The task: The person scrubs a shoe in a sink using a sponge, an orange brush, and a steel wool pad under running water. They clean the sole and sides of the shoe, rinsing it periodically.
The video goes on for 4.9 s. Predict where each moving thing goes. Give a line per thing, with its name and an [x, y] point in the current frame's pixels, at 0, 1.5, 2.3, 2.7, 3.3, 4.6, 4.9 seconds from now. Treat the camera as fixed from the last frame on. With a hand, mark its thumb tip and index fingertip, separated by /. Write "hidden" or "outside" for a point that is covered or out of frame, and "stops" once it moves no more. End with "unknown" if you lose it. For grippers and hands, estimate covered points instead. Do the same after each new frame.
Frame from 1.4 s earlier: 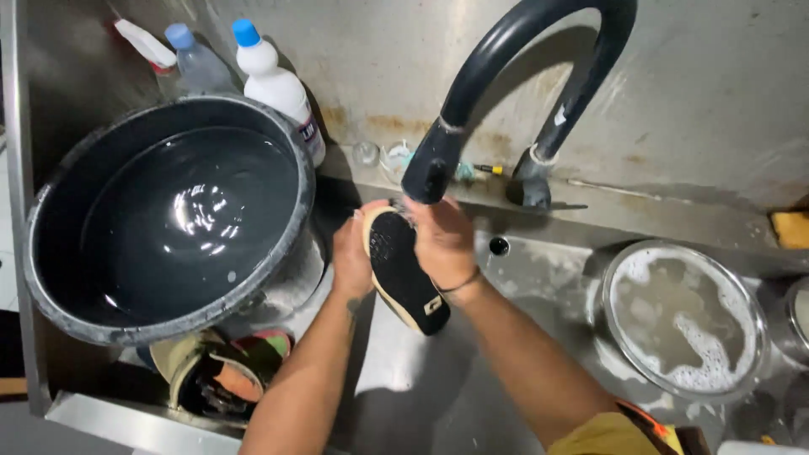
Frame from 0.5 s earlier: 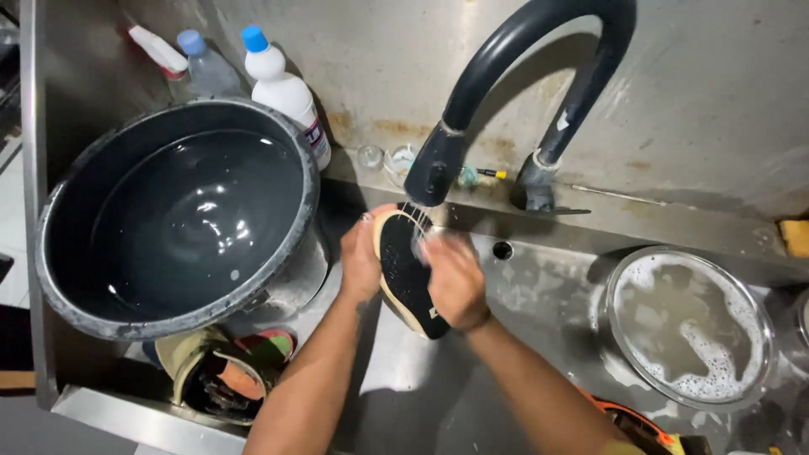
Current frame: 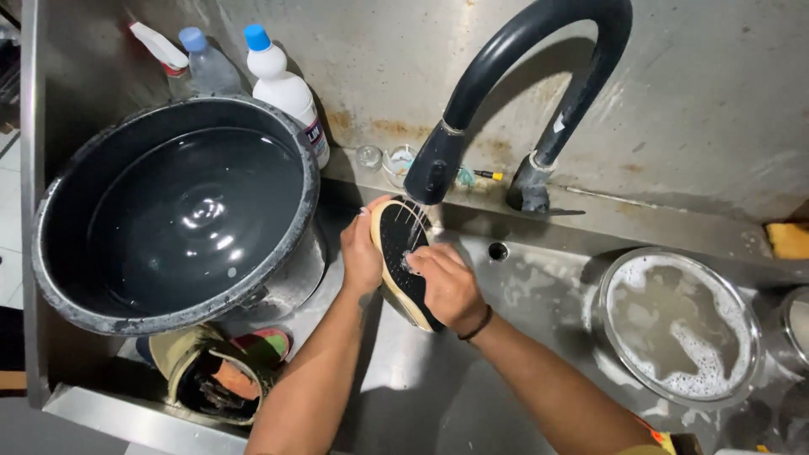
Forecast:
olive sneaker with black and tan sole: [403, 264] [396, 262] [396, 258] [400, 261] [398, 253] [389, 234] [398, 239]
steel wool pad: [411, 262] [441, 311] [438, 301] [442, 296] [416, 265] [399, 273] [438, 320]
left hand: [367, 213]/[391, 201] [359, 215]/[354, 198] [359, 215]/[361, 197] [368, 212]/[370, 195] [394, 209]/[370, 197] [382, 193]/[366, 182] [380, 187]/[370, 181]
right hand: [414, 254]/[405, 251] [443, 305]/[431, 303] [448, 302]/[437, 301] [448, 295]/[437, 296] [420, 274]/[419, 257] [395, 289]/[399, 287] [440, 312]/[442, 298]

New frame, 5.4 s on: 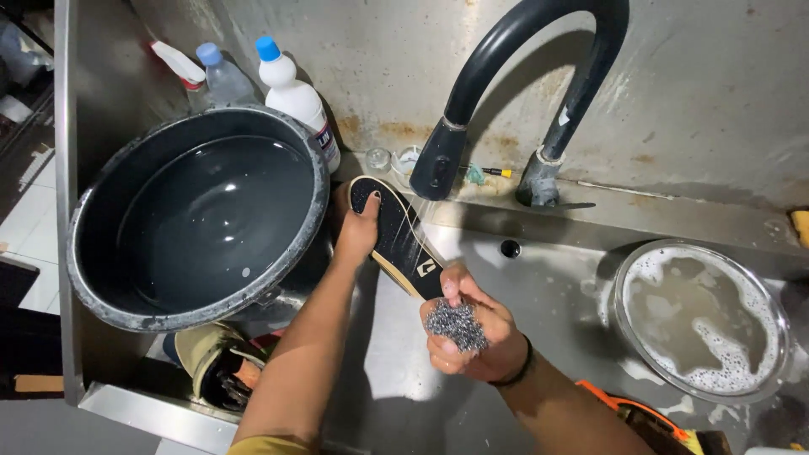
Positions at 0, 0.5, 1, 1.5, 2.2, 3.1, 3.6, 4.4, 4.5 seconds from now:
steel wool pad: [456, 327] [465, 333] [458, 351] [457, 355] [447, 344] [431, 272] [406, 273] hidden hidden
left hand: [373, 195]/[373, 203] [371, 194]/[366, 195] [370, 195]/[353, 185] [371, 193]/[354, 185] [370, 193]/[352, 186] [385, 190]/[363, 180] [392, 190]/[371, 180] stops
right hand: [456, 291]/[453, 301] [492, 336]/[459, 304] [456, 331]/[451, 322] [459, 339]/[448, 327] [445, 324]/[435, 318] [434, 274]/[430, 274] [418, 279]/[407, 273] [416, 295]/[411, 290] [422, 293]/[415, 285]

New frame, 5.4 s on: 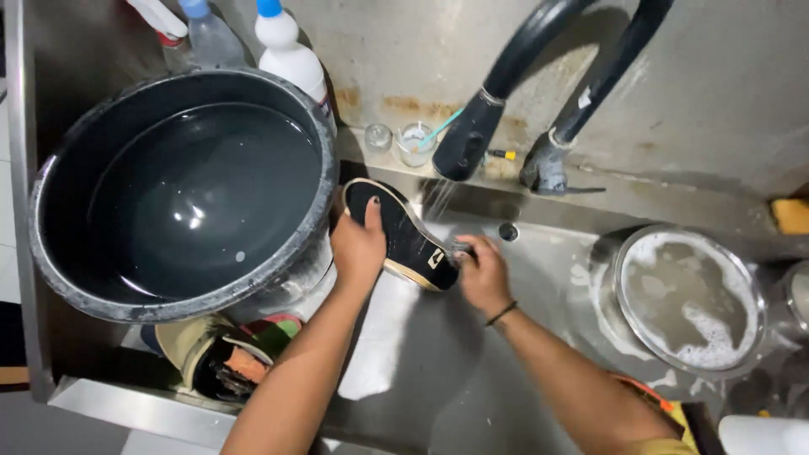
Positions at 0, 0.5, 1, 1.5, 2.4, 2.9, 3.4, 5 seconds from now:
olive sneaker with black and tan sole: [401, 238] [417, 320] [391, 313] [395, 306] [392, 303] [390, 298] [392, 294] [394, 301]
steel wool pad: [460, 254] [439, 257] [401, 259] [413, 264] [398, 268] hidden hidden hidden
left hand: [373, 201]/[362, 209] [409, 328]/[374, 290] [373, 318]/[365, 299] [375, 312]/[369, 295] [371, 307]/[365, 291] [369, 305]/[363, 290] [367, 305]/[363, 290] [375, 310]/[365, 293]
right hand: [462, 252]/[455, 240] [441, 260]/[439, 238] [419, 260]/[396, 261] [417, 253]/[406, 254] [412, 253]/[397, 251] [409, 250]/[394, 250] [414, 254]/[401, 254] [403, 271]/[390, 264]

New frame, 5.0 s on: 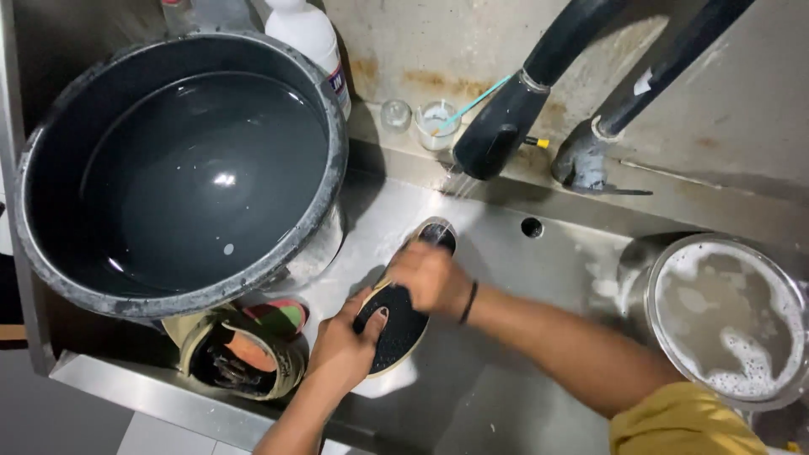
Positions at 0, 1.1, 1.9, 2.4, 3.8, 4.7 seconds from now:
olive sneaker with black and tan sole: [401, 303] [410, 286] [407, 257] [401, 241] [402, 249] [386, 278]
left hand: [380, 313]/[371, 292] [390, 313]/[375, 284] [397, 312]/[379, 263] [400, 305]/[374, 260] [398, 308]/[374, 263] [383, 340]/[357, 294]
right hand: [413, 268]/[399, 260] [471, 224]/[462, 219] [449, 233]/[448, 209] [426, 263]/[399, 254] [424, 231]/[413, 246] [432, 249]/[415, 242]

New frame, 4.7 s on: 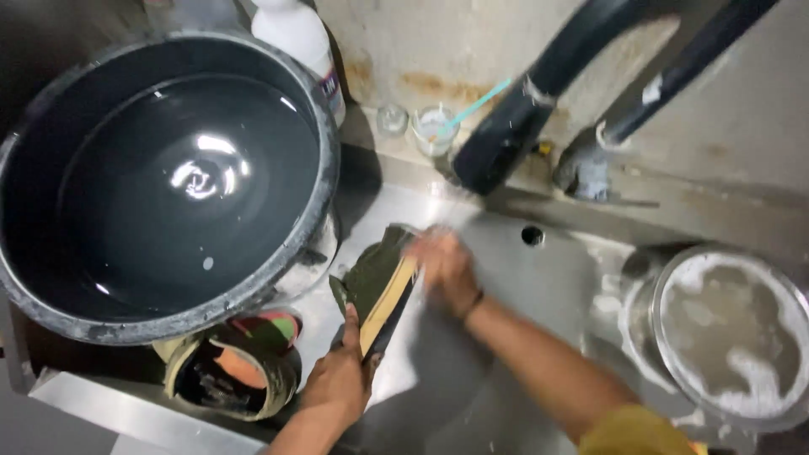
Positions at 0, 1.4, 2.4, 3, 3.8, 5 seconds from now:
olive sneaker with black and tan sole: [377, 287] [381, 279] [379, 279] [385, 284] [397, 243] [403, 231]
steel wool pad: hidden hidden hidden [437, 229] [453, 230] [450, 211]
left hand: [373, 352]/[347, 303] [376, 349]/[350, 300] [378, 348]/[350, 298] [385, 352]/[356, 301] [433, 265]/[417, 205] [436, 249]/[419, 197]
right hand: [425, 258]/[407, 250] [414, 317]/[388, 293] [421, 267]/[403, 261] [454, 233]/[428, 226] [456, 241]/[445, 239] [462, 232]/[439, 232]

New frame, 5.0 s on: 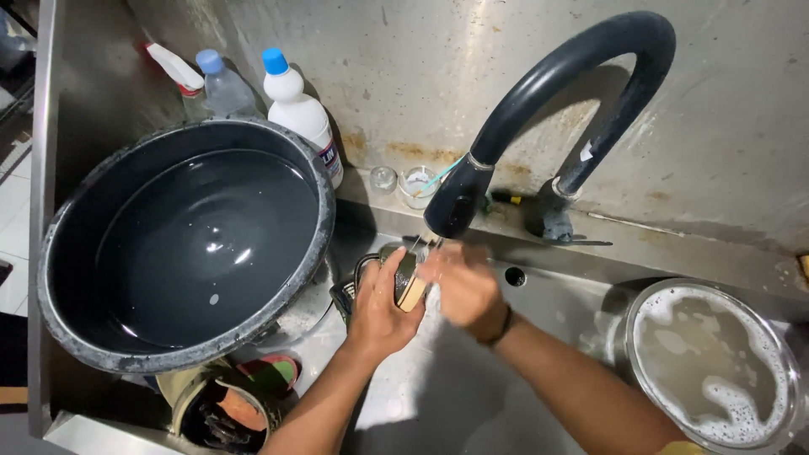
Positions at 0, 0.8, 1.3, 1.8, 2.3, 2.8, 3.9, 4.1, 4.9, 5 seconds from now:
olive sneaker with black and tan sole: [389, 281] [390, 278] [399, 258] [396, 258] [401, 260] [406, 257] [406, 256] [403, 251] [398, 263] [399, 266]
steel wool pad: [425, 262] [426, 252] [427, 247] [428, 260] [432, 268] [438, 260] [432, 249] [428, 245] [429, 264] [406, 289]
left hand: [419, 296]/[402, 251] [412, 294]/[391, 247] [427, 292]/[400, 228] [422, 287]/[385, 253] [420, 297]/[394, 256] [428, 293]/[407, 248] [430, 279]/[396, 233] [431, 275]/[395, 236] [411, 298]/[380, 264] [407, 300]/[377, 267]
right hand: [435, 280]/[416, 280] [424, 307]/[413, 307] [429, 259]/[428, 250] [435, 262]/[422, 267] [435, 273]/[417, 279] [440, 258]/[428, 260] [431, 244]/[427, 251] [436, 246]/[437, 251] [437, 270]/[430, 271] [420, 280]/[407, 279]

